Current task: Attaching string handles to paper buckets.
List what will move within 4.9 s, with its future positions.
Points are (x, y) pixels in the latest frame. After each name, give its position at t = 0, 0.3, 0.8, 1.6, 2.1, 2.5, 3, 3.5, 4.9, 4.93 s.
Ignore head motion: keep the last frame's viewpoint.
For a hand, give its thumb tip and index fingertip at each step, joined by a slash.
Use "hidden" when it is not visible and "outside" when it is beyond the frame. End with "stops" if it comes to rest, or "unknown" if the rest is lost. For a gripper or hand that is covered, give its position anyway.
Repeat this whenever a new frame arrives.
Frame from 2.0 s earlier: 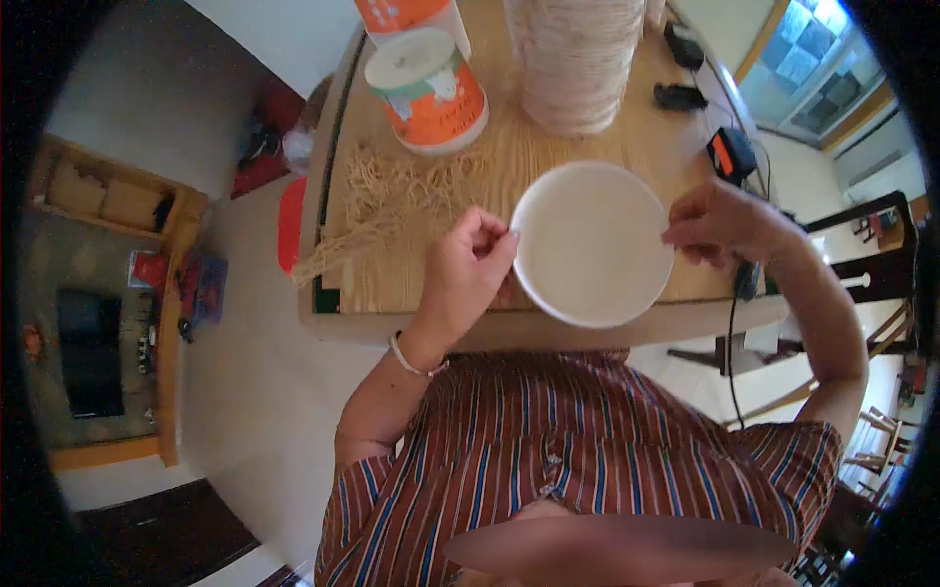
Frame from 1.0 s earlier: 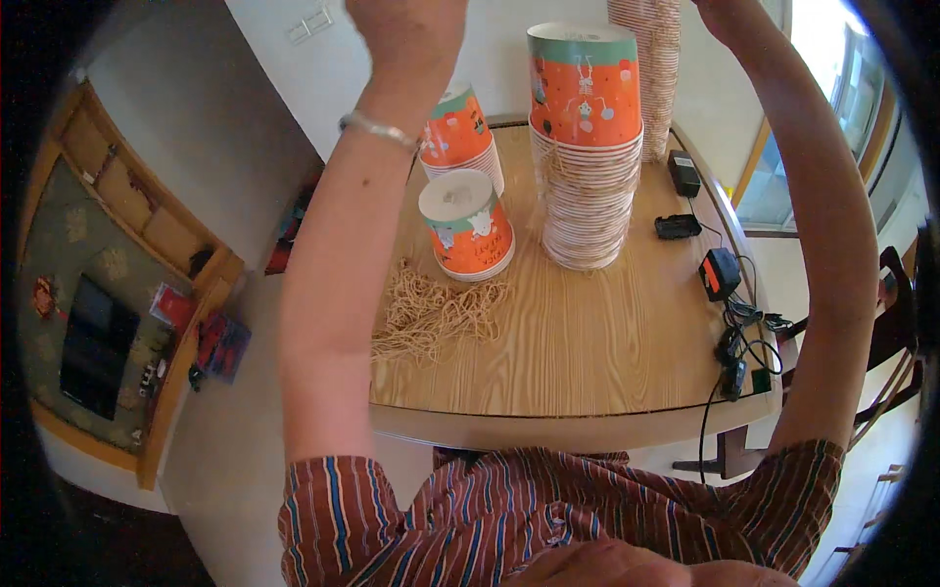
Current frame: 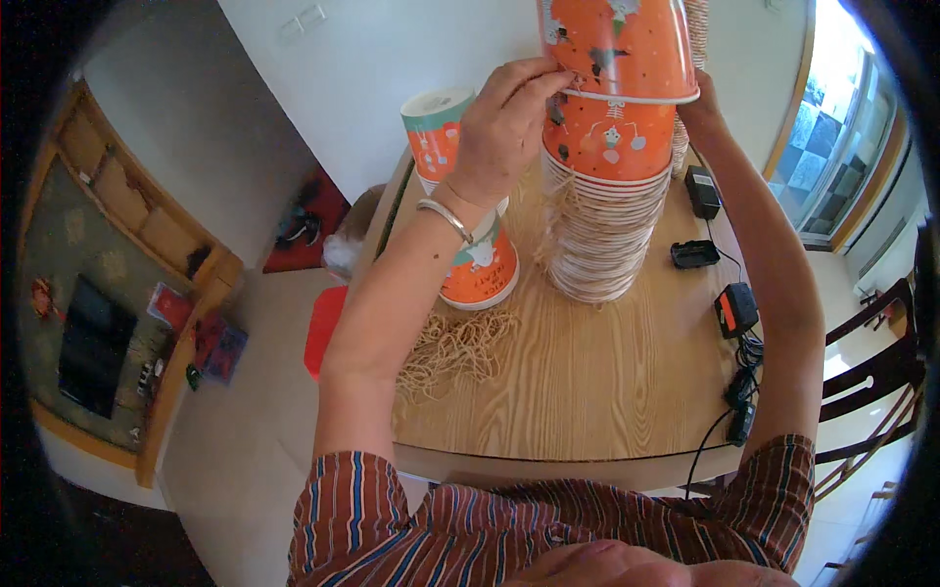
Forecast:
orange Halloween paper bucket with string handle: (617, 44) (616, 62) (612, 101) (613, 107) (614, 108) (616, 104) (616, 104) (613, 104) (591, 129) (591, 129)
left hand: (529, 97)/(564, 76) (529, 111)/(553, 88) (537, 158)/(560, 142) (536, 168)/(562, 153) (551, 168)/(562, 154) (549, 163)/(566, 149) (545, 156)/(558, 143) (546, 163)/(555, 151) (552, 238)/(556, 223) (541, 222)/(544, 205)
right hand: (656, 71)/(646, 59) (658, 96)/(649, 82) unknown

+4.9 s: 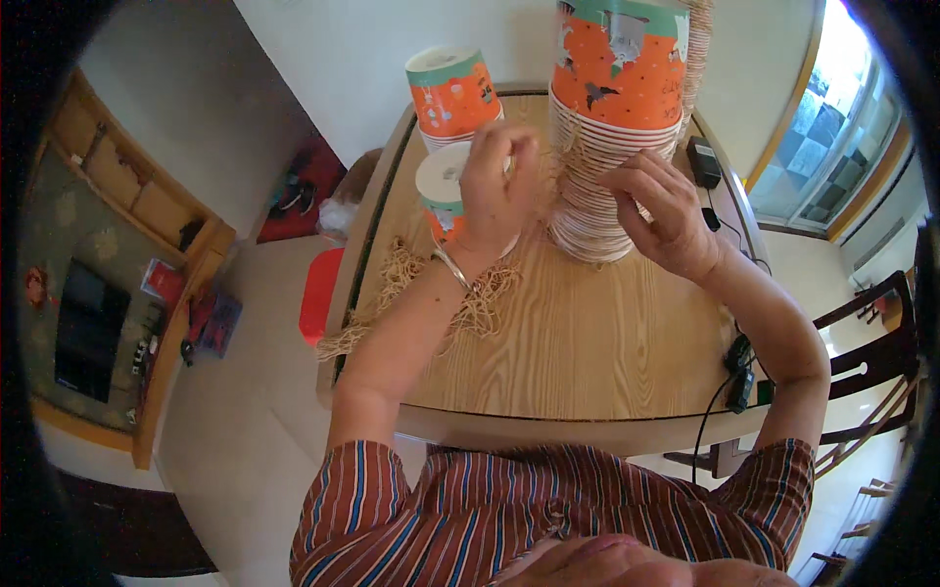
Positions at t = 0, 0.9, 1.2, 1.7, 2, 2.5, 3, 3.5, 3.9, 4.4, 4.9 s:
orange trick-or-treat paper bucket: (446, 195) (446, 195) (446, 195) (446, 195) (446, 195) (460, 205) (463, 203) (450, 201) (460, 195) (440, 164) (334, 152)
short stack of orange paper buckets: (483, 241) (483, 241) (483, 241) (483, 241) (483, 241) (483, 241) (472, 238) (466, 236) (470, 234) (468, 226) (467, 201)
left hand: (546, 167)/(549, 149) (535, 114)/(538, 98) (548, 124)/(554, 103) (555, 125)/(562, 110) (499, 138)/(493, 122) (495, 196)/(449, 139) (486, 188)/(441, 130) (451, 179)/(417, 132) (454, 175)/(419, 128) (429, 139)/(389, 92) (268, 139)/(277, 129)
right hand: (623, 211)/(614, 192) (699, 62)/(696, 43) (596, 141)/(605, 119) (591, 147)/(595, 141) (597, 173)/(598, 159) (604, 202)/(607, 185) (516, 259)/(513, 240) (513, 223)/(504, 222) (513, 221)/(504, 220) (510, 218)/(507, 216) (520, 210)/(510, 203)

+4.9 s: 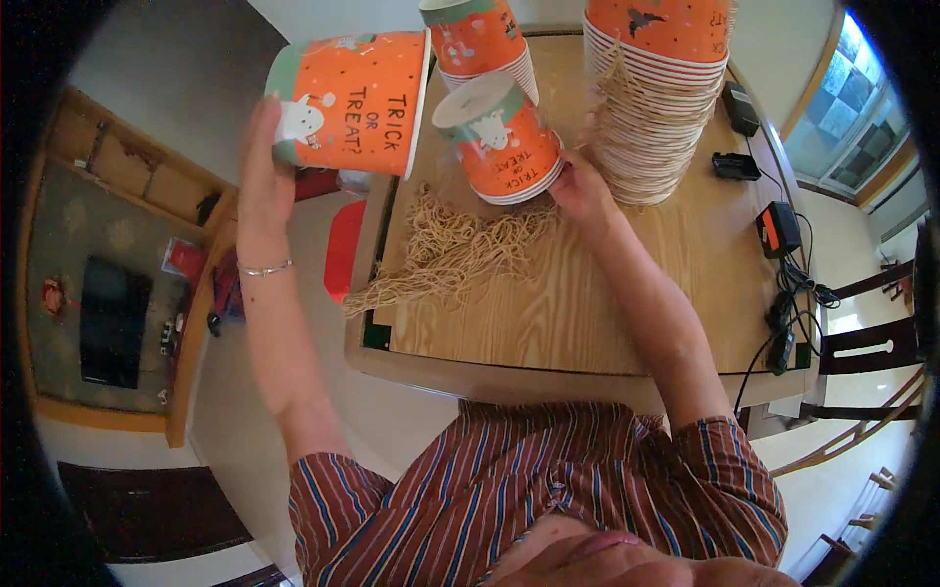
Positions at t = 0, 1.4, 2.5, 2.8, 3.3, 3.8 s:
orange trick-or-treat paper bucket: (350, 103) (612, 280) (594, 325) stops
short stack of orange paper buckets: (499, 141) (505, 160) stops
piece of tan string: hidden hidden hidden (455, 229) (519, 169) (560, 192)
left hand: (272, 101)/(282, 88) (541, 332)/(558, 317) (451, 273)/(449, 264) (448, 226)/(444, 220) (508, 169)/(502, 160) (547, 242)/(543, 233)
right hand: (557, 149)/(545, 141) (590, 201)/(579, 195) (568, 263)/(547, 249) (555, 235)/(545, 230) (534, 183)/(504, 200) (567, 157)/(546, 175)

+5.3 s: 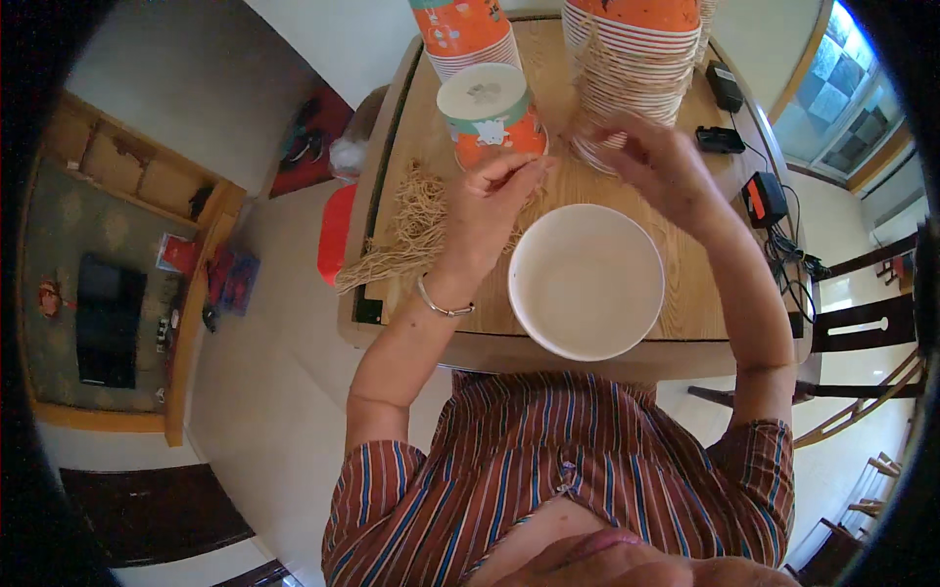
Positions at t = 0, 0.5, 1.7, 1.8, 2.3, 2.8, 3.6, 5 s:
piece of tan string: (551, 156) (541, 164) (534, 187) (536, 187) (538, 218) (546, 257) (563, 229) (558, 228)
left hand: (541, 168)/(548, 162) (528, 177)/(537, 167) (518, 184)/(521, 206) (521, 192)/(526, 205) (528, 222)/(530, 218) (519, 260)/(523, 251) (496, 255)/(501, 248) (503, 285)/(508, 270)
right hand: (608, 159)/(599, 136) (543, 182)/(537, 174) (544, 196)/(545, 187) (550, 196)/(549, 184) (562, 232)/(554, 215) (553, 271)/(556, 260) (552, 279)/(558, 276) (535, 277)/(536, 269)

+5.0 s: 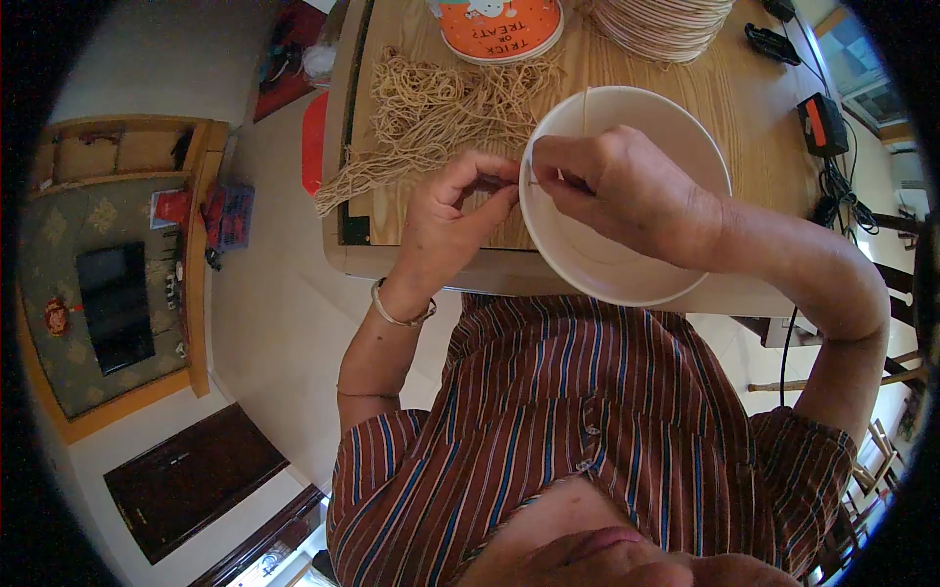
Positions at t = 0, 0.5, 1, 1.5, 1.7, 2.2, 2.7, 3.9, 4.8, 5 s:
orange trick-or-treat paper bucket: (626, 195) (625, 194) (628, 197) (644, 188) (654, 172) (662, 170) stops
piece of tan string: (583, 120) (583, 117) (553, 142) (575, 145) (578, 144) (580, 139) (580, 136) (585, 162) (563, 154) (560, 152)
left hand: (511, 194)/(516, 175) (505, 185)/(507, 174) (506, 144)/(507, 135) (570, 139)/(576, 130) (576, 141)/(585, 132) (564, 169)/(578, 142) (569, 205)/(591, 193) (562, 212)/(585, 191) (547, 168)/(544, 163) (548, 168)/(544, 160)
right hand: (555, 186)/(554, 174) (547, 186)/(552, 176) (572, 195)/(568, 181) (582, 208)/(563, 172) (592, 197)/(574, 164) (585, 171)/(608, 195) (580, 160)/(603, 193) (582, 151)/(587, 193) (578, 177)/(581, 176) (575, 167)/(577, 167)

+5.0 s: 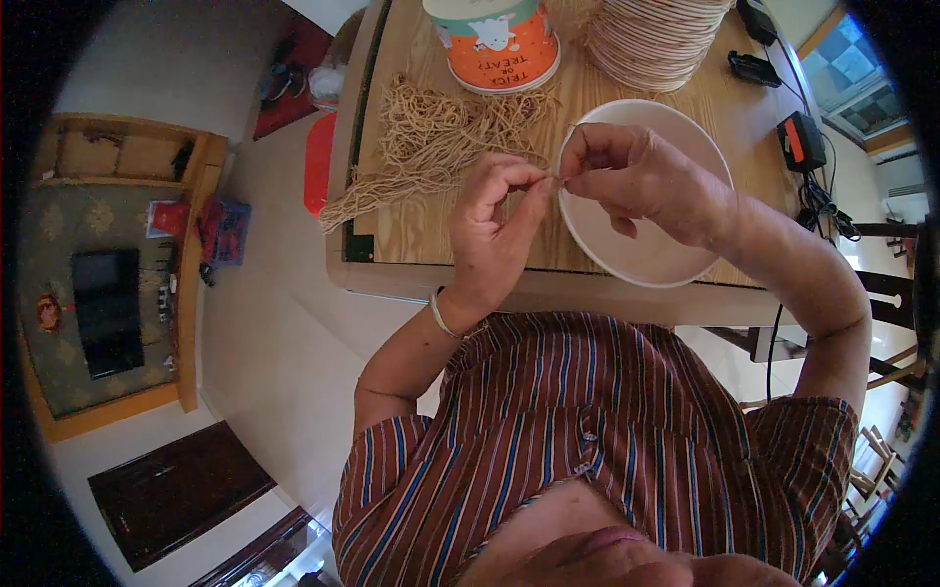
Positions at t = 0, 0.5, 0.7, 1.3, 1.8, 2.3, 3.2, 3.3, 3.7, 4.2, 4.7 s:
right hand: (570, 188)/(571, 187) (572, 188)/(570, 185) (569, 189)/(568, 187) (567, 190)/(571, 184) (565, 191)/(565, 168) (564, 188)/(566, 182) stops

